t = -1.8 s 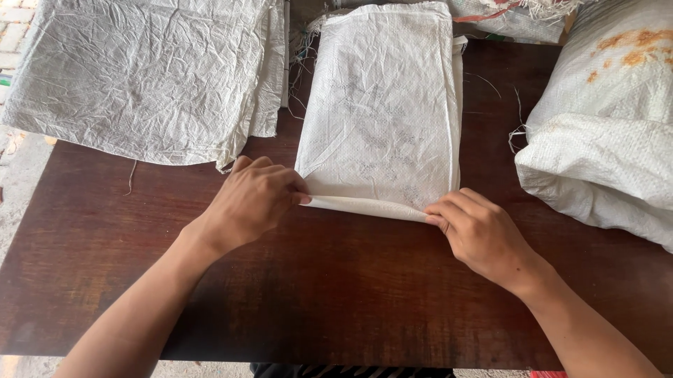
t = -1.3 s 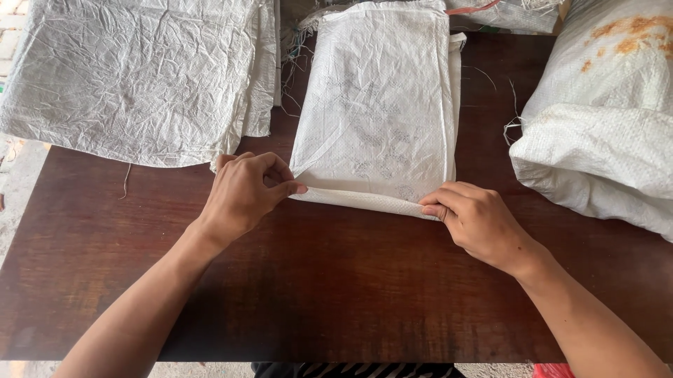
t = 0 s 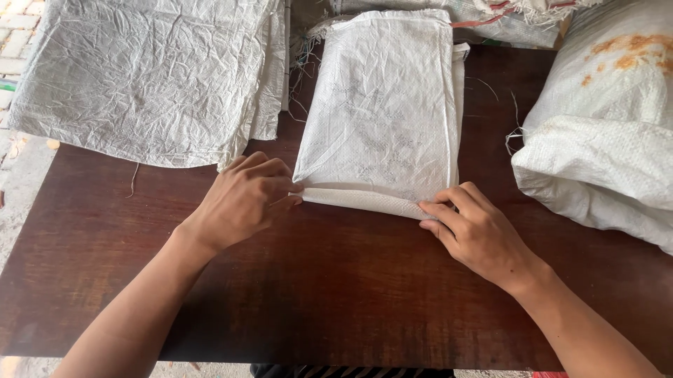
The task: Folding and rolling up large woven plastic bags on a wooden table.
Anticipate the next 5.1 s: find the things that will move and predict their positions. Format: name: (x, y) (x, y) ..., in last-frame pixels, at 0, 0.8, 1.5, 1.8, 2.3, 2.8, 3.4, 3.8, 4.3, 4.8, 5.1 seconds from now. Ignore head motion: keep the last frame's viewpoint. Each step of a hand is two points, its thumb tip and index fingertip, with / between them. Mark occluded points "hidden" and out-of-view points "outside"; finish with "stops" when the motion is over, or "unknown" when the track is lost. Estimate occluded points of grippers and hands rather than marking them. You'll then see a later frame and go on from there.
white woven plastic bag: (382, 118) (384, 111) (382, 108) (383, 108) (385, 106) (388, 111) (389, 110) (390, 108) stops
left hand: (300, 202)/(303, 186) (304, 179)/(291, 181) (304, 175)/(297, 174) (308, 193)/(307, 176) (307, 175)/(303, 168) (307, 166)/(292, 179) (308, 175)/(303, 168) (301, 181)/(312, 163) (302, 177)/(301, 173) (307, 166)/(304, 159) (304, 159)/(300, 160)
right hand: (420, 230)/(420, 206) (431, 203)/(428, 194) (431, 206)/(428, 197) (429, 219)/(428, 198) (435, 194)/(434, 183) (439, 194)/(435, 185) (430, 212)/(430, 189) (432, 202)/(434, 183) (434, 197)/(436, 181) (434, 189)/(438, 176) (436, 186)/(438, 176)

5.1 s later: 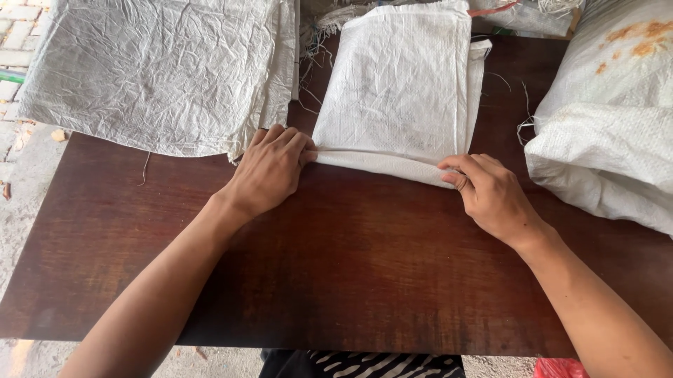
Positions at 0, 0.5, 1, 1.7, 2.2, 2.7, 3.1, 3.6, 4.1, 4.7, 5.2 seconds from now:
white woven plastic bag: (400, 94) (393, 104) (391, 100) (395, 105) (391, 102) (390, 108) stops
left hand: (310, 149)/(306, 150) (306, 171)/(302, 176) (311, 159)/(301, 166) (320, 183)/(316, 172) (318, 166)/(307, 168) (322, 170)/(302, 186) (323, 171)/(311, 165) (325, 186)/(318, 163) (325, 170)/(310, 171) (325, 163)/(308, 158) (321, 177)/(316, 161)
right hand: (442, 176)/(444, 166) (446, 184)/(443, 176) (439, 197)/(439, 174) (439, 192)/(442, 178) (441, 183)/(448, 171) (435, 198)/(445, 175) (439, 193)/(443, 175) (439, 184)/(445, 169) (441, 178)/(445, 165) (433, 196)/(441, 169) (439, 180)/(443, 164)

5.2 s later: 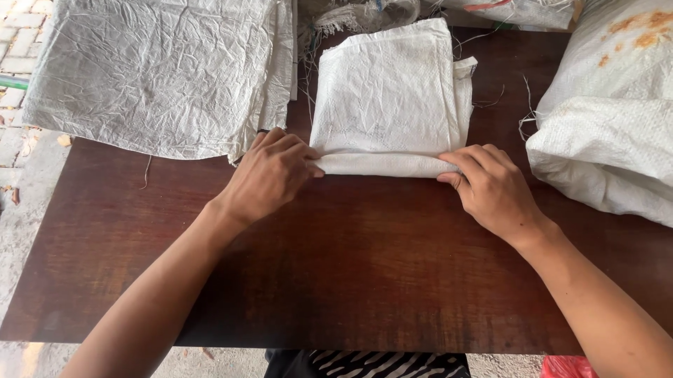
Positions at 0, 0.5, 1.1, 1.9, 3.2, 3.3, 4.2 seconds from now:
white woven plastic bag: (390, 105) (391, 116) (393, 112) (392, 121) (388, 133) (387, 134) (383, 142)
left hand: (320, 174)/(315, 159) (323, 162)/(307, 170) (322, 157)/(303, 153) (318, 163)/(308, 158) (318, 171)/(307, 154) (317, 168)/(305, 159) (322, 160)/(310, 149)
right hand: (440, 176)/(443, 160) (445, 172)/(448, 161) (434, 196)/(441, 165) (442, 172)/(449, 164) (443, 173)/(449, 158) (442, 174)/(447, 159) (434, 188)/(440, 161)

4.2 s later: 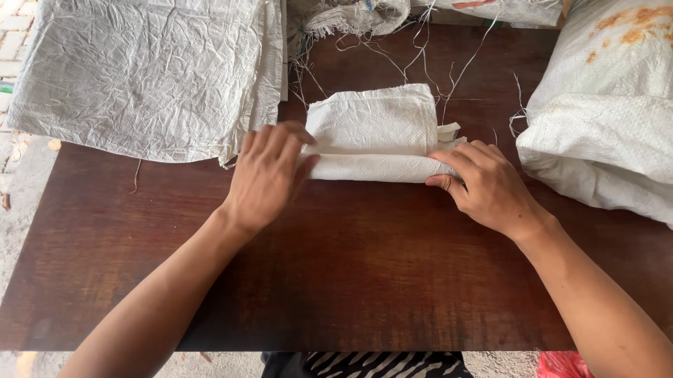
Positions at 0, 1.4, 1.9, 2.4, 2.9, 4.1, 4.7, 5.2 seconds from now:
white woven plastic bag: (375, 140) (368, 161) (370, 163) (377, 172) (379, 177) (382, 194) (376, 197) (441, 101)
left hand: (315, 159)/(303, 147) (329, 168)/(306, 182) (325, 162)/(310, 156) (344, 190)/(318, 148) (345, 189)/(310, 175) (346, 210)/(324, 182) (340, 209)/(321, 183) (327, 187)/(315, 165)
right hand: (427, 184)/(432, 157) (418, 197)/(427, 158) (416, 198)/(425, 165) (420, 193)/(428, 172) (412, 213)/(422, 155) (421, 200)/(421, 172) (410, 227)/(404, 175) (484, 154)/(481, 136)

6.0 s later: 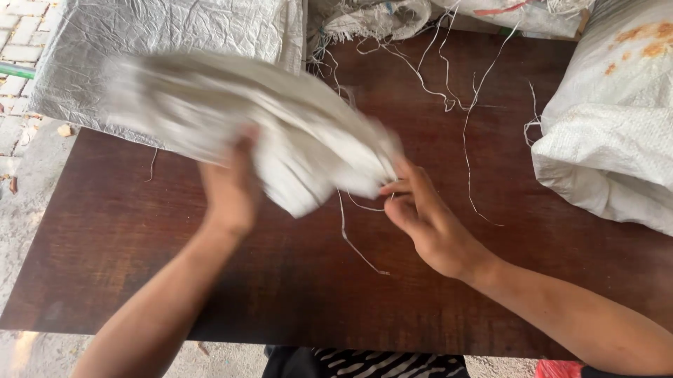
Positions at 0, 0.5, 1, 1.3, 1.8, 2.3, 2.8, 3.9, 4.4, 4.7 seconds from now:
white woven plastic bag: (258, 124) (143, 91) (145, 89) (170, 96) (295, 172) (400, 204) (533, 226) outside outside outside
large rust-stained white sack: (618, 116) (618, 116) (618, 116) (618, 116) (618, 116) (618, 116) (618, 116) outside outside outside
loose white plastic threads: (426, 110) (407, 119) (440, 52) (434, 45) stops
left hand: (249, 138)/(247, 125) (130, 92)/(131, 79) (134, 95)/(140, 83) (167, 104)/(163, 98) (295, 186)/(294, 147) (360, 142)/(354, 110) (557, 135)/(529, 129) outside outside outside
right hand: (384, 208)/(382, 159) (312, 183)/(286, 182) (407, 73)/(425, 45) (337, 152)/(338, 113) (367, 199)/(405, 94) (428, 250)/(411, 201) (546, 307)/(513, 244) outside outside outside

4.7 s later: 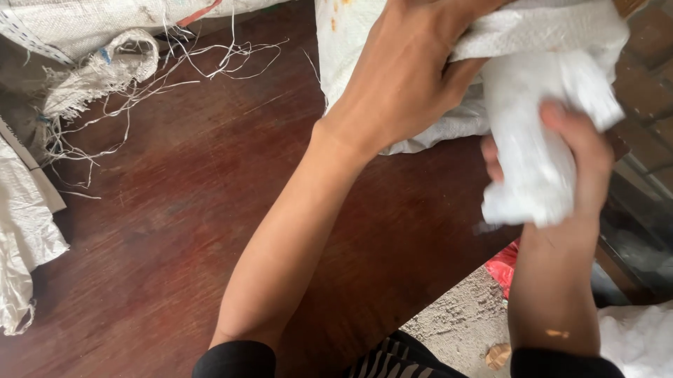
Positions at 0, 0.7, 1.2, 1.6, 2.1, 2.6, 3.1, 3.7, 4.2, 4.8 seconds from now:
white woven plastic bag: (536, 131) (527, 101) hidden hidden hidden hidden hidden hidden hidden hidden
crinkled grey-white woven bag: (15, 242) (15, 242) (15, 242) (15, 242) (15, 242) (15, 242) outside outside outside outside
large rust-stained white sack: (468, 47) (460, 39) (459, 31) (411, 32) (320, 111) stops
left hand: (482, 56)/outside (485, 78)/(512, 5) (493, 89)/(542, 39) (433, 72)/(480, 28) (283, 222)/(266, 145) (31, 316)/outside outside outside outside (84, 278)/(64, 244)
right hand: (554, 108)/(513, 100) (562, 51)/(559, 30) (512, 50)/(504, 37) (512, 43)/(505, 40) unknown

